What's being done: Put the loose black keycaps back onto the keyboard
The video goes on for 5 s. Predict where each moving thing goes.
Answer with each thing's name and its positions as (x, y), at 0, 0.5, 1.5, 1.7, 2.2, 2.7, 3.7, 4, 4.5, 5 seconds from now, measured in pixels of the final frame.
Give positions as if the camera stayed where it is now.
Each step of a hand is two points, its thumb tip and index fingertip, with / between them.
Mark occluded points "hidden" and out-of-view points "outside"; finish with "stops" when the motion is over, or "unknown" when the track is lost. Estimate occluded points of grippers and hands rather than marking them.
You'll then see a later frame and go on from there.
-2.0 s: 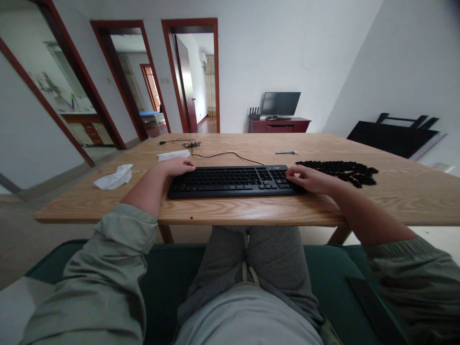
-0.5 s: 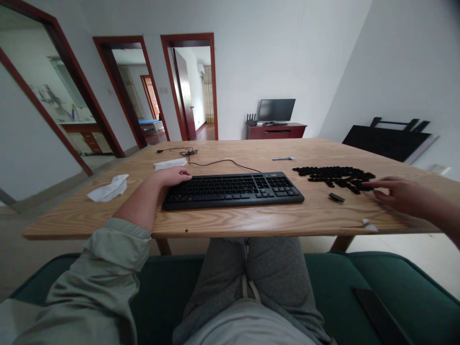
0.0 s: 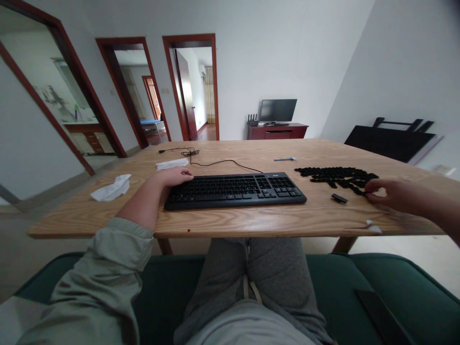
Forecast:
small black keycap: (367, 194) (304, 174) (278, 176) (276, 181) stops
right hand: (366, 195)/(366, 192) (299, 168)/(295, 174) (276, 179)/(275, 178) (275, 182)/(275, 183) (274, 181)/(277, 186) (273, 182)/(276, 188) (278, 187)/(276, 187) stops

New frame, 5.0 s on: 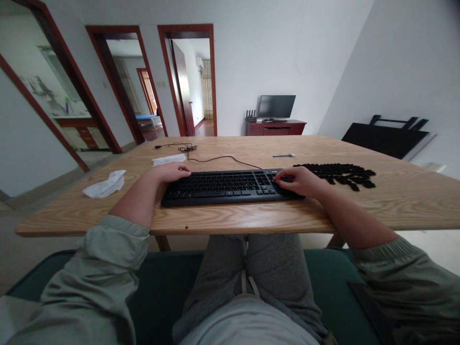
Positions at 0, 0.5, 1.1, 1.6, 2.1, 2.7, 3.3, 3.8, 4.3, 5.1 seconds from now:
right hand: (277, 182)/(274, 183) (279, 184)/(273, 184) (282, 187)/(273, 183) (279, 184)/(272, 184) (278, 182)/(272, 183) (283, 186)/(272, 185) (283, 183)/(273, 182) (279, 187)/(271, 184) (380, 183)/(379, 183) (363, 190)/(363, 185)

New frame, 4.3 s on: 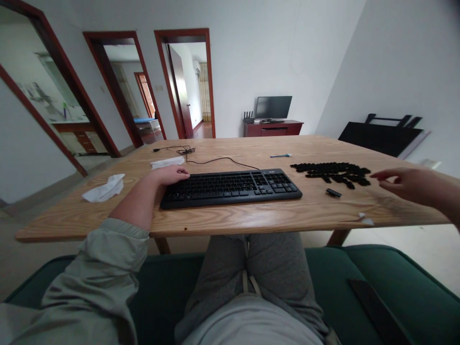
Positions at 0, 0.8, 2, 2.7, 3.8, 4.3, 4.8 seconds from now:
small black keycap: (365, 183) (362, 184) (278, 179) stops
right hand: (375, 181)/(374, 180) (359, 188)/(359, 183) (280, 181)/(277, 179) (280, 182)/(277, 182) (281, 184)/(279, 183) (281, 184)/(276, 184) (282, 188)/(274, 185)

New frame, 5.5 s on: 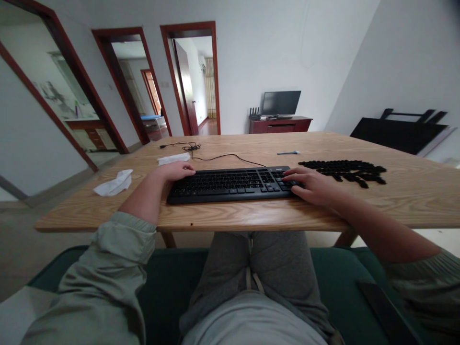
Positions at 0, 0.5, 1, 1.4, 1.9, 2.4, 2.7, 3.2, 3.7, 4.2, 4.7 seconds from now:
small black keycap: (381, 182) (381, 182) (377, 177) (292, 168) (289, 173) (288, 175) (290, 175) stops
right hand: (291, 186)/(281, 183) (381, 185)/(394, 187) (367, 177)/(372, 178) (296, 171)/(290, 172) (291, 177)/(285, 173) (290, 176)/(285, 176) (292, 178)/(288, 177) (297, 180)/(289, 180) (292, 181)/(289, 180) (292, 181)/(290, 180) (296, 182)/(290, 182)

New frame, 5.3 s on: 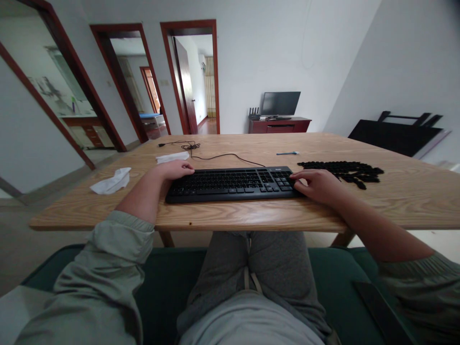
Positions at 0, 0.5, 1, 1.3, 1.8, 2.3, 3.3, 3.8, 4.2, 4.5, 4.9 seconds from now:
small black keycap: hidden hidden hidden hidden hidden hidden hidden (371, 179) (370, 181) (367, 176) (277, 166)
right hand: (295, 183)/(287, 180) (293, 182)/(291, 181) (295, 181)/(287, 181) (297, 185)/(286, 181) (294, 185)/(285, 180) (295, 184)/(285, 179) (295, 185)/(286, 183) (375, 179)/(368, 176) (374, 187)/(369, 184) (362, 180)/(364, 177) (276, 167)/(277, 166)

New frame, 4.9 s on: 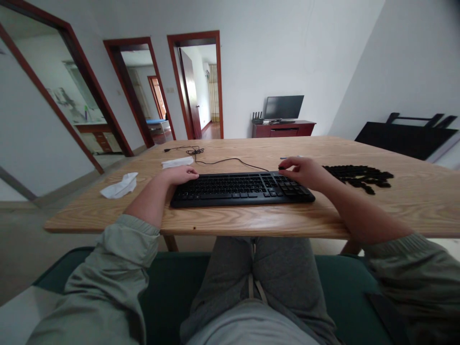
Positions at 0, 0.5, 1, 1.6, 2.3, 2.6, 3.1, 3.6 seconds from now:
small black keycap: (281, 170) (285, 171) (283, 170) (282, 179) stops
right hand: (280, 171)/(282, 170) (283, 172)/(283, 170) (283, 174)/(282, 169) (283, 181)/(282, 181) stops

